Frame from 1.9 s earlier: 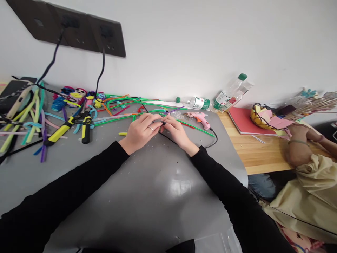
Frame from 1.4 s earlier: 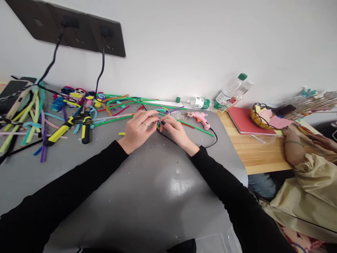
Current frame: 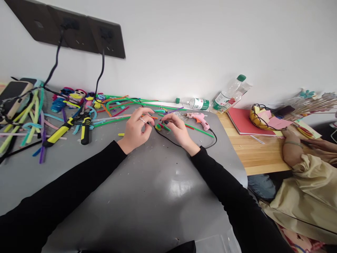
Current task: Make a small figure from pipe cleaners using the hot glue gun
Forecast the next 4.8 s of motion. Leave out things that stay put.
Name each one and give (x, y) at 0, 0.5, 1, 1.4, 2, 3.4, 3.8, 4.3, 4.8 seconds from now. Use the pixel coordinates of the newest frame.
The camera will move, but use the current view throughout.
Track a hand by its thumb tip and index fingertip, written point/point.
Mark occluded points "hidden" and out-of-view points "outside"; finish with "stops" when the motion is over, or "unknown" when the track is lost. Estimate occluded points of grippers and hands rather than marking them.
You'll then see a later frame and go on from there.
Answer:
small green, yellow and black pipe cleaner figure: (158, 127) (159, 127) (159, 127) (159, 128) (158, 126) (151, 117) (152, 117) stops
long green pipe cleaner: (196, 129) (196, 129) (196, 129) (196, 129) (196, 129) hidden (180, 110) (177, 108) (177, 124)
left hand: (148, 123)/(153, 126) (148, 119)/(151, 119) (154, 122)/(157, 118) (157, 129)/(161, 126) (157, 130)/(160, 125) (151, 118)/(151, 111) (151, 119)/(152, 113) (153, 121)/(155, 114) (154, 119)/(154, 114)
right hand: (166, 123)/(163, 122) (177, 120)/(173, 118) (172, 125)/(164, 121) (170, 129)/(163, 125) (178, 122)/(175, 120) (174, 119)/(170, 117) (186, 114)/(183, 111) (182, 112)/(177, 110) (171, 120)/(167, 117)

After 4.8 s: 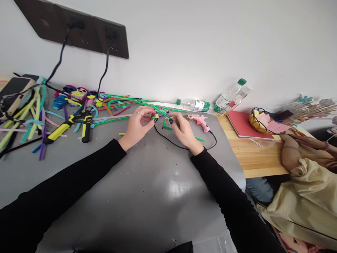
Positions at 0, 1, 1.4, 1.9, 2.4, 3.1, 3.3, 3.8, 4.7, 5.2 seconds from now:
small green, yellow and black pipe cleaner figure: (155, 117) (145, 110) (153, 115) (159, 122) (146, 110) (160, 124) stops
long green pipe cleaner: (178, 125) (184, 134) (186, 134) (184, 133) (185, 133) (188, 134) stops
left hand: (155, 120)/(155, 114) (146, 109)/(142, 106) (154, 115)/(152, 111) (160, 121)/(159, 112) (145, 108)/(140, 105) (163, 124)/(160, 118) (165, 128)/(162, 120) (164, 127)/(163, 120) (162, 121)/(160, 119) (162, 122)/(161, 121)
right hand: (172, 121)/(168, 118) (166, 129)/(160, 130) (165, 131)/(158, 128) (165, 132)/(157, 132) (166, 133)/(156, 128) (165, 126)/(163, 130) (165, 126)/(165, 131) stops

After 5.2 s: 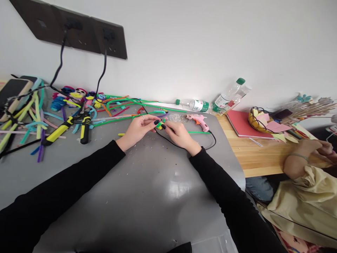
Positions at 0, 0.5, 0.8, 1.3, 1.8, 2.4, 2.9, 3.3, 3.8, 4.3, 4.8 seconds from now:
left hand: (161, 122)/(160, 121) (160, 122)/(161, 119) (161, 122)/(161, 120) (160, 121)/(161, 122) (159, 124)/(160, 123) (159, 122)/(159, 122) (153, 112)/(159, 119) (159, 122)/(161, 118) stops

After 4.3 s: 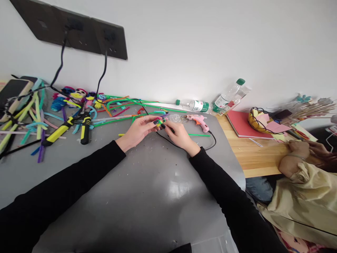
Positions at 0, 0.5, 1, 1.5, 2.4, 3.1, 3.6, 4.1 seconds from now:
right hand: (165, 126)/(162, 130) (164, 126)/(161, 130) (164, 126)/(161, 124) (163, 127)/(158, 118) (164, 125)/(162, 121) stops

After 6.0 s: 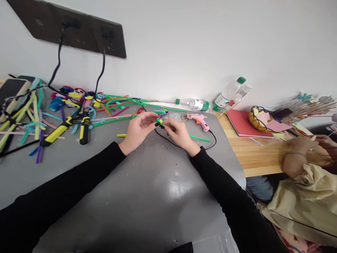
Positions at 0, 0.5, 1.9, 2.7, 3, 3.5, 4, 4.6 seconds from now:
left hand: (160, 124)/(156, 117) (160, 125)/(154, 118) (159, 124)/(158, 120) (157, 128)/(162, 119) stops

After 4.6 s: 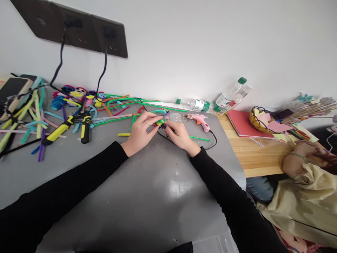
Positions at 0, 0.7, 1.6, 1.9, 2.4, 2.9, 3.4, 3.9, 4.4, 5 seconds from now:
left hand: (157, 124)/(163, 118) (157, 125)/(161, 117) (160, 123)/(160, 117) (160, 123)/(160, 118) (162, 124)/(159, 120) (162, 123)/(160, 117) (160, 121)/(158, 117) (161, 123)/(157, 122) stops

